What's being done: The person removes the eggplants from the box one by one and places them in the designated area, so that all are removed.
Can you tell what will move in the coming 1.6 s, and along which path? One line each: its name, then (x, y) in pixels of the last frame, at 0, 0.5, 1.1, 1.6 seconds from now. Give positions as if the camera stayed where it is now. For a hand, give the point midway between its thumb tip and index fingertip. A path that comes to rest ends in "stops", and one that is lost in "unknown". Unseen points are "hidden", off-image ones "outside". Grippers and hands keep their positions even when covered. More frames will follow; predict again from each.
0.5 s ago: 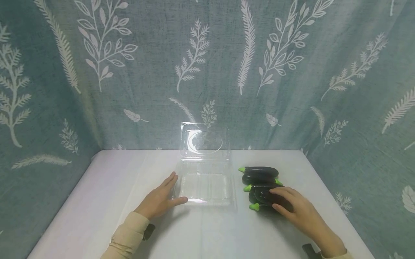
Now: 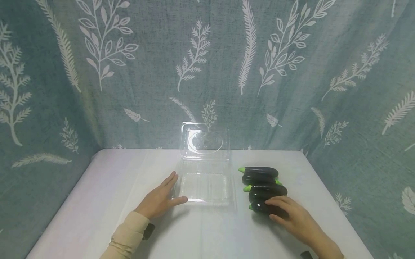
dark purple eggplant: (269, 206) (270, 212) (270, 216) (271, 218)

